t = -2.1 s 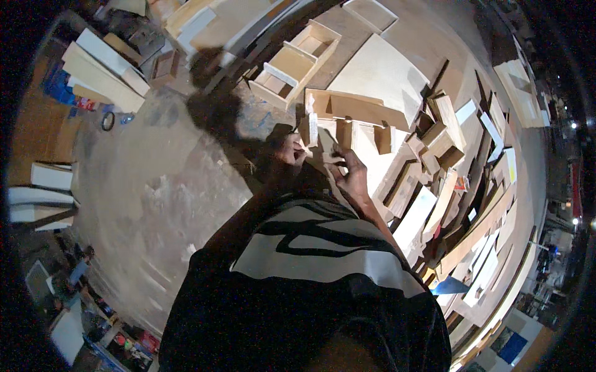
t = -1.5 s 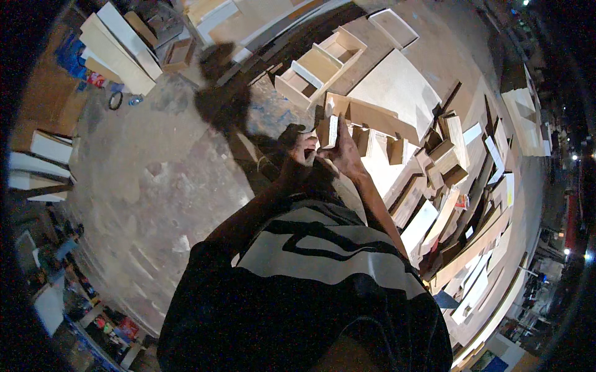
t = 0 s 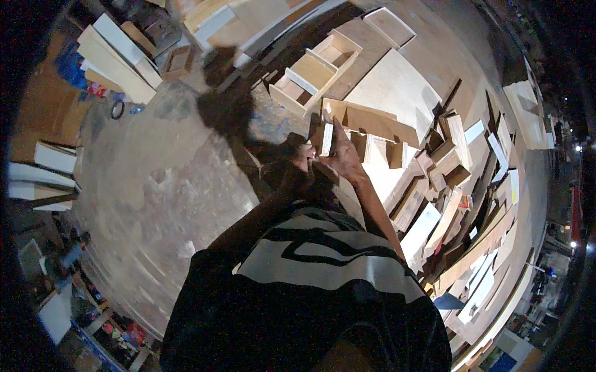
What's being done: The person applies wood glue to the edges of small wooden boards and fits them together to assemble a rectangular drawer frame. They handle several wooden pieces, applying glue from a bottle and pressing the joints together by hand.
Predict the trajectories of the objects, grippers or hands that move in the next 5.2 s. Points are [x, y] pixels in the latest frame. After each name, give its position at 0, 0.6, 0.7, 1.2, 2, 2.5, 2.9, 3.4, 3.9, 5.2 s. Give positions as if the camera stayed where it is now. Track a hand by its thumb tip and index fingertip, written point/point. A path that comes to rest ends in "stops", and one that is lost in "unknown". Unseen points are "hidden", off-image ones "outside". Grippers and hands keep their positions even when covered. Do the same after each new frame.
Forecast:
small plywood block: [324, 139] [323, 138] [327, 139] [325, 139] [334, 128] stops
small plywood block: [396, 154] [396, 154] [396, 154] [396, 154] [396, 154] [396, 154] [396, 154] [392, 173] [394, 175] [398, 176]
left hand: [308, 149]/[310, 143] [304, 153]/[306, 139] [309, 155]/[310, 140] [305, 147]/[306, 140] [302, 155]/[302, 138] [301, 142]/[308, 124] [302, 149]/[302, 141] [362, 189]/[375, 179] [358, 183]/[370, 176] [345, 93]/[349, 93]
right hand: [320, 157]/[337, 117] [311, 158]/[331, 115] [313, 157]/[335, 116] [313, 160]/[336, 116] [370, 158]/[375, 145] [394, 176]/[401, 168] [380, 192]/[407, 176] [374, 188]/[411, 164] [373, 189]/[410, 164] [407, 156]/[422, 140]

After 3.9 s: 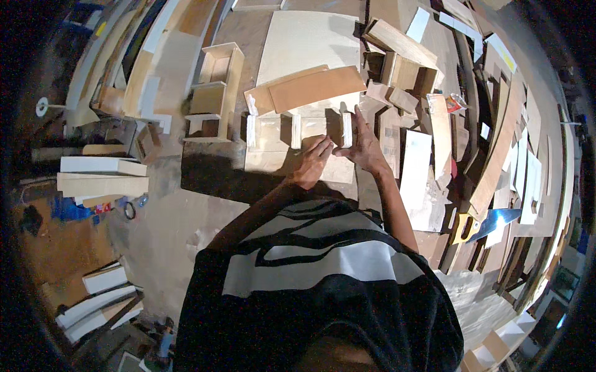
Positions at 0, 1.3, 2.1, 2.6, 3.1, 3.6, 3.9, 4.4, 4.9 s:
long light plywood panel: [268, 93] [267, 98] [299, 102] [303, 114] [301, 118] [300, 117] stops
long brown plywood panel: [317, 87] [313, 100] [337, 46] stops
left hand: [322, 158]/[330, 144] [251, 91]/[255, 88] [248, 96]/[255, 93] [254, 112]/[263, 106] [252, 115]/[255, 119] [250, 112]/[257, 116] [244, 111]/[254, 111] stops
right hand: [337, 155]/[358, 107] [356, 98]/[361, 72] [356, 83]/[354, 79] [352, 100]/[347, 105] [350, 110]/[350, 118] [352, 113]/[348, 115] [350, 137]/[360, 101] [337, 156]/[356, 105] [338, 154]/[352, 107]

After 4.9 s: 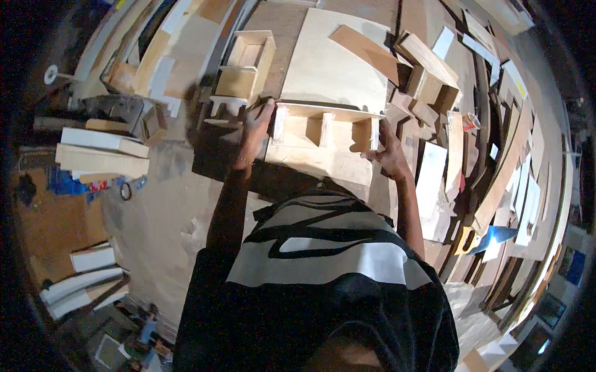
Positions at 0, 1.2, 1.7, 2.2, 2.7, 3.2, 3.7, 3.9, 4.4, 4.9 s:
left hand: [271, 101]/[276, 105] [271, 118]/[276, 119] [264, 118]/[273, 120] [264, 137]/[263, 126] [338, 152]/[351, 135] [376, 106]/[367, 102] [375, 113]/[368, 119] [374, 113]/[368, 118] [379, 111]/[367, 118] [375, 114]/[365, 118]
right hand: [360, 156]/[378, 113] [354, 157]/[375, 117] [355, 156]/[388, 126] [361, 149]/[377, 146] [357, 147]/[369, 148] [356, 142]/[364, 153] [351, 143]/[362, 152] stops

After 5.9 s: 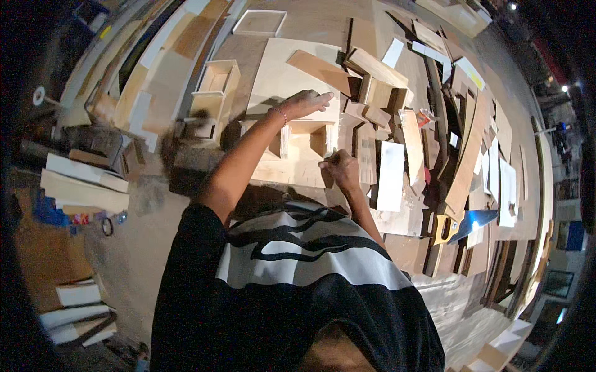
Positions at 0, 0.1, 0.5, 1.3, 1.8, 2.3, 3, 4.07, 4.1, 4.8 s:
left hand: [331, 95]/[323, 108] [322, 96]/[313, 108] [288, 103]/[281, 110] [294, 119]/[281, 125] [291, 121]/[281, 125] [289, 120]/[281, 124] [290, 121]/[282, 125] [294, 117]/[285, 121] [295, 116]/[286, 120] [252, 175]/[247, 160]
right hand: [319, 164]/[334, 162] [320, 163]/[335, 159] [300, 169]/[310, 163] [276, 156]/[294, 139] [275, 154]/[292, 148] [272, 153]/[290, 150] [273, 154]/[289, 149] [278, 158]/[298, 151] [281, 159]/[299, 151] [312, 173]/[305, 160]

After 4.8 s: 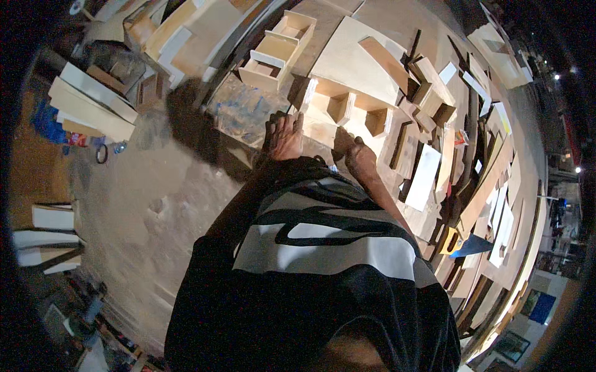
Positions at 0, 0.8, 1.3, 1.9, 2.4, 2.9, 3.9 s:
small plywood block: [346, 108] [346, 108] [346, 108] [346, 108] [346, 108] [345, 108] [366, 123]
left hand: [298, 131]/[298, 115] [298, 131]/[297, 115] [294, 132]/[296, 114] [304, 138]/[308, 121] [316, 133]/[330, 122] [317, 131]/[328, 120] [318, 123]/[325, 107]
right hand: [352, 150]/[349, 136] [344, 145]/[342, 130] [354, 151]/[359, 133] [348, 144]/[347, 132] [345, 129]/[347, 132] [334, 128]/[345, 121] [361, 129]/[357, 128]

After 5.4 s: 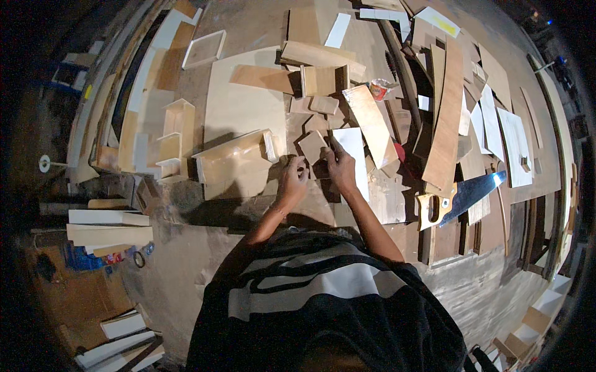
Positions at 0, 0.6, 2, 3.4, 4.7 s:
small plywood block: [313, 147] [336, 127] [273, 170] [236, 158] [233, 159]
left hand: [305, 169]/[302, 157] [320, 121]/[324, 104] [267, 178]/[270, 173] [201, 171]/[201, 166] [204, 170]/[201, 160]
right hand: [328, 150]/[333, 139] [343, 131]/[346, 117] [279, 184]/[286, 176] [240, 172]/[252, 161] [241, 176]/[255, 162]

